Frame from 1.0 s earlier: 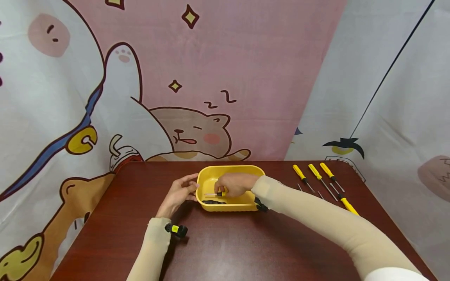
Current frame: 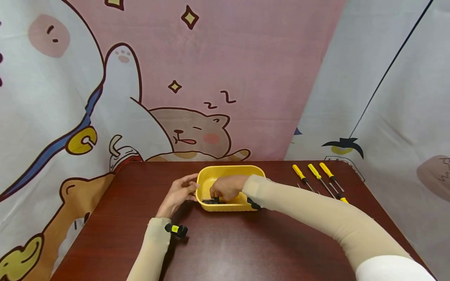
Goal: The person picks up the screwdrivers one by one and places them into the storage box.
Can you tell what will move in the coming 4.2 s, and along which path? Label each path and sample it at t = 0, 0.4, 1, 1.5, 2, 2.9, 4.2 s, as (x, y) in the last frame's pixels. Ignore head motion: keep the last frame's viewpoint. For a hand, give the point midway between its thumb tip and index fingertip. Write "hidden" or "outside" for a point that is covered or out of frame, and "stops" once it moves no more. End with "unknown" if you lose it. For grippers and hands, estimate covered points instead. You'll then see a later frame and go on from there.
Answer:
right hand: (223, 200) (223, 201) (223, 201) (223, 200) (218, 190) (228, 178) (268, 161)

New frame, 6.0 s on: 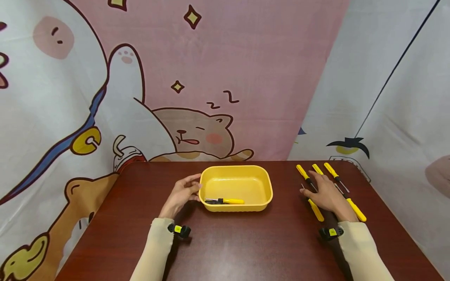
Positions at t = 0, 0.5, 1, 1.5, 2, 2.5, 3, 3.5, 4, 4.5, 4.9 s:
yellow and black screwdriver: (311, 201) (311, 201) (312, 202) (311, 202) (312, 202) (310, 199) (307, 194) (305, 190) (299, 184) (291, 178) (283, 176)
right hand: (310, 182) (313, 192) (314, 199) (315, 202) (316, 202) (315, 200) (311, 195) (308, 191) (304, 185) (295, 179) (287, 176)

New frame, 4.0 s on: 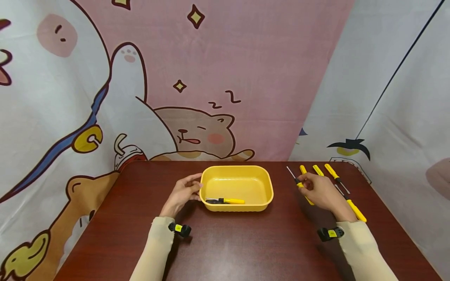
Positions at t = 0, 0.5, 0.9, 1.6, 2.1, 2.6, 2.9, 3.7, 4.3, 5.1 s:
yellow and black screwdriver: (300, 185) (292, 179) (284, 176) (265, 177) (258, 178) (250, 179) (245, 181) (235, 183) (229, 188) (224, 194)
right hand: (305, 186) (296, 180) (288, 177) (269, 177) (261, 179) (253, 181) (248, 182) (237, 184) (231, 190) (228, 195)

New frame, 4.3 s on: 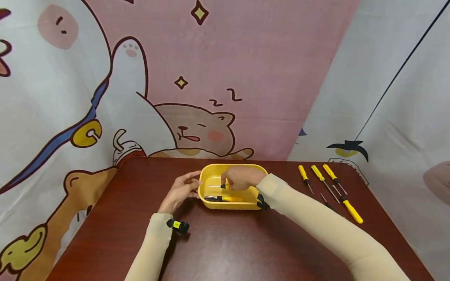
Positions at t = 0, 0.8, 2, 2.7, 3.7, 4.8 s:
yellow and black screwdriver: (228, 187) (223, 193) stops
right hand: (230, 188) (227, 193) (229, 195) (228, 187) (233, 173) (265, 153)

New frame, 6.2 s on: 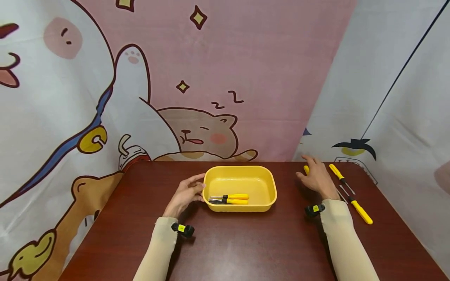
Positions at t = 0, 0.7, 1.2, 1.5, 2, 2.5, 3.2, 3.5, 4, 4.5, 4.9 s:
yellow and black screwdriver: (309, 173) (311, 177) (309, 179) (307, 179) (307, 176) (305, 173) (298, 168) (296, 167) (294, 166) (292, 166) (289, 166)
right hand: (305, 165) (310, 172) (313, 175) (311, 177) (310, 175) (307, 171) (300, 167) (298, 166) (297, 165) (294, 165) (292, 165)

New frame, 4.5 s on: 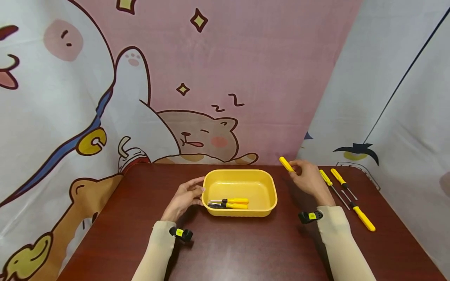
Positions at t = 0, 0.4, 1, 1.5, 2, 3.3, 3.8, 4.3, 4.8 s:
yellow and black screwdriver: (292, 172) (290, 171) (279, 173) (273, 177) (271, 177) (261, 179) (255, 177) (248, 181) (242, 183)
right hand: (295, 169) (293, 169) (281, 172) (274, 175) (272, 176) (261, 178) (255, 177) (246, 181) (241, 183)

